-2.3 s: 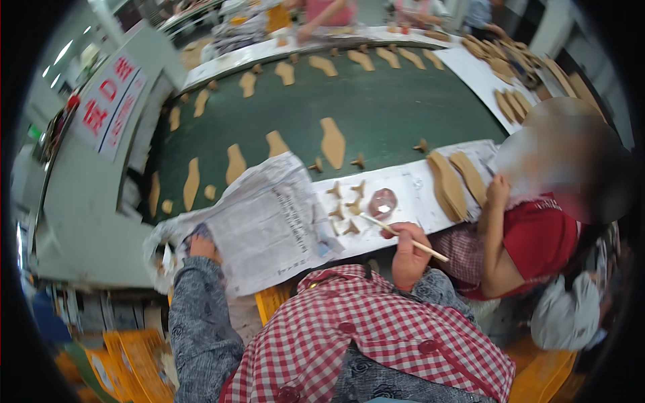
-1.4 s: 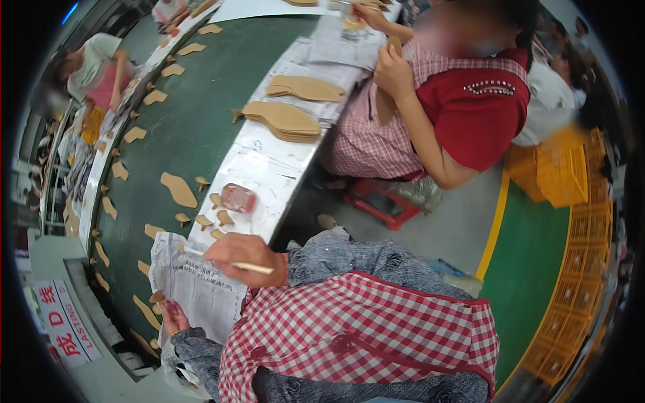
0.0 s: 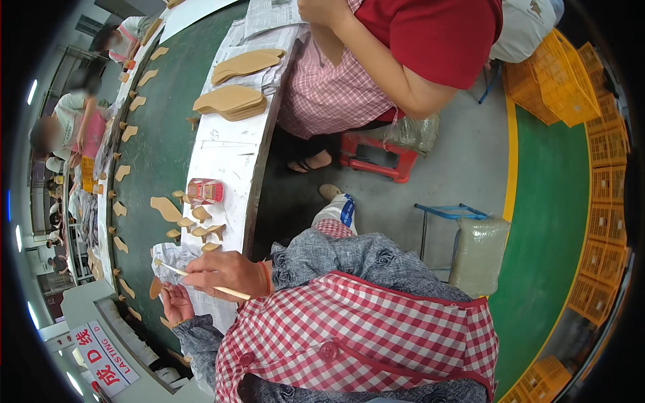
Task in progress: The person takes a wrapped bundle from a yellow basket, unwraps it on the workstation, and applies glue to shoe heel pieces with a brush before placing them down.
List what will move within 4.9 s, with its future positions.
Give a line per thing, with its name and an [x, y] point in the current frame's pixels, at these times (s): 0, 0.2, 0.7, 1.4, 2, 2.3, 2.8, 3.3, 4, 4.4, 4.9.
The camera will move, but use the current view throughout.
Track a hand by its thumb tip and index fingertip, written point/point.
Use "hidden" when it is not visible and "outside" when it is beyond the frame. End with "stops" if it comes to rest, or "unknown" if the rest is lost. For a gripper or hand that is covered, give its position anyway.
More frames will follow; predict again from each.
wooden glue brush: [202, 280] [199, 282] [190, 296] [167, 139] [204, 174] [202, 172] [207, 170] [213, 163] [191, 167] [158, 216] [155, 228]
tan shoe heel piece: [155, 288] [155, 289] [149, 302] [151, 309] [172, 257] [176, 262] [177, 262] [177, 261] [181, 243] [170, 249] [169, 254]
left hand: [162, 292]/[162, 283] [162, 293]/[162, 284] [158, 304]/[156, 294] [165, 312]/[161, 303] [191, 254]/[182, 248] [194, 258]/[186, 252] unknown
right hand: [200, 286]/[191, 280] [199, 290]/[189, 285] [192, 301]/[178, 299] [161, 133]/[164, 139] [199, 178]/[203, 174] [198, 176]/[201, 173] [207, 175]/[204, 173] [208, 162]/[212, 165] [190, 159]/[191, 167] [154, 217]/[156, 218] [155, 232]/[154, 232]

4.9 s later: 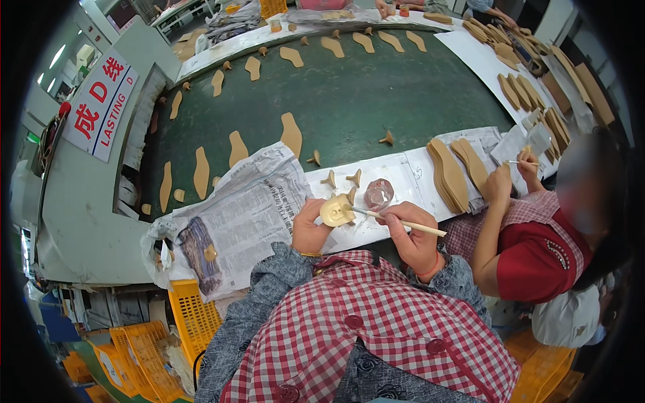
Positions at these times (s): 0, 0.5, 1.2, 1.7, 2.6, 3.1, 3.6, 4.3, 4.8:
wooden glue brush: [394, 220] [391, 224] [387, 225] [410, 217] [452, 214] [460, 217] [417, 221] [409, 228] [412, 195]
tan shoe heel piece: [337, 211] [335, 214] [337, 212] [335, 209] [377, 162] [381, 169] stops
tan shoe heel piece: [210, 254] [210, 254] [210, 254] [210, 254] [210, 254] hidden hidden [211, 253] [214, 238]
newspaper wrapping sheet: [242, 220] [242, 220] [242, 220] [242, 220] [242, 220] [242, 220] [257, 220] [246, 221] [246, 221]
left hand: [339, 219]/[337, 204] [337, 221]/[335, 206] [328, 216]/[330, 204] [325, 214]/[326, 202] [369, 168]/[369, 163] [361, 153]/[362, 150] [213, 213]/[212, 212] [202, 250]/[202, 246] [209, 233]/[208, 235]
right hand: [389, 219]/[384, 215] [384, 219]/[380, 215] [384, 221]/[382, 218] [403, 211]/[399, 209] [456, 213]/[451, 207] [466, 216]/[461, 210] [427, 220]/[417, 214] [417, 228]/[409, 219] [410, 193]/[407, 191]

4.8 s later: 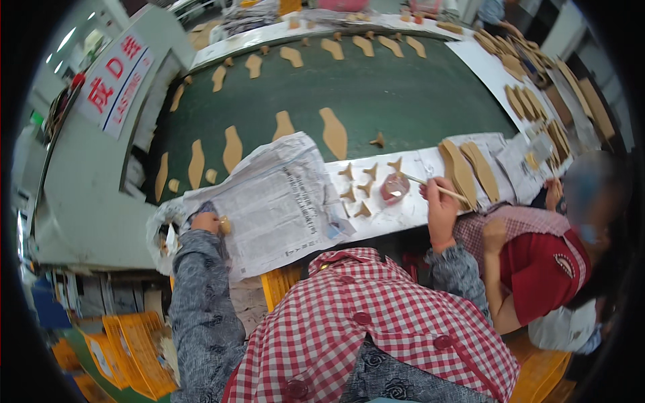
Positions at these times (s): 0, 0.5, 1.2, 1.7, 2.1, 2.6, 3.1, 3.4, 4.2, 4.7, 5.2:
wooden glue brush: [431, 185] [405, 184] [426, 191] [425, 192] [428, 184] [420, 205] [417, 212] [419, 214] [412, 214] [424, 209] [440, 185]
tan shoe heel piece: [224, 225] [283, 185] [329, 196] [345, 205] [350, 203] [363, 208] [363, 213] [361, 212] [362, 209] [359, 205] [346, 196]
left hand: [218, 220]/[217, 221] [274, 198]/[282, 193] [333, 209]/[333, 200] [349, 215]/[346, 203] [350, 214]/[348, 202] [355, 215]/[358, 199] [358, 221]/[360, 206] [357, 222]/[359, 207] [348, 212]/[354, 201] [347, 210]/[351, 199] [349, 207]/[346, 197]
right hand: [430, 183]/[427, 181] [407, 182]/[407, 181] [431, 190]/[425, 188] [432, 189]/[424, 190] [436, 183]/[428, 184] [419, 203]/[411, 198] [415, 208]/[409, 207] [414, 210]/[411, 206] [408, 213]/[407, 210] [418, 204]/[417, 202] [449, 181]/[438, 181]

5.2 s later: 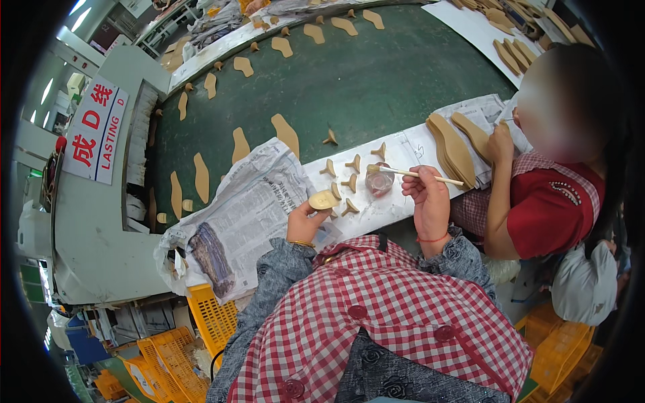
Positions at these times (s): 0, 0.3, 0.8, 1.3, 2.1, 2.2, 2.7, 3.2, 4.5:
wooden glue brush: [415, 175] [434, 175] [480, 203] [467, 187] [388, 181] [379, 184] [320, 172] [280, 194] [303, 200]
tan shoe heel piece: [324, 199] [340, 167] [404, 160] [403, 162] [403, 162] [403, 162] hidden hidden hidden
newspaper wrapping sheet: [247, 214] [247, 214] [247, 214] [247, 214] [264, 222] [266, 222] [202, 337] [228, 373] [228, 358]
left hand: [329, 209]/[326, 199] [341, 174]/[337, 167] [397, 162]/[397, 159] [335, 118]/[335, 114] [216, 274]/[204, 274] [216, 284]/[205, 283] [216, 398]/[216, 394] outside [321, 328]/[313, 326]
right hand: [425, 170]/[413, 171] [446, 172]/[435, 171] [491, 203]/[481, 199] [479, 185]/[469, 182] [399, 173]/[387, 174] [390, 175]/[379, 178] [323, 162]/[316, 166] [279, 185]/[277, 189] [301, 194]/[300, 197]

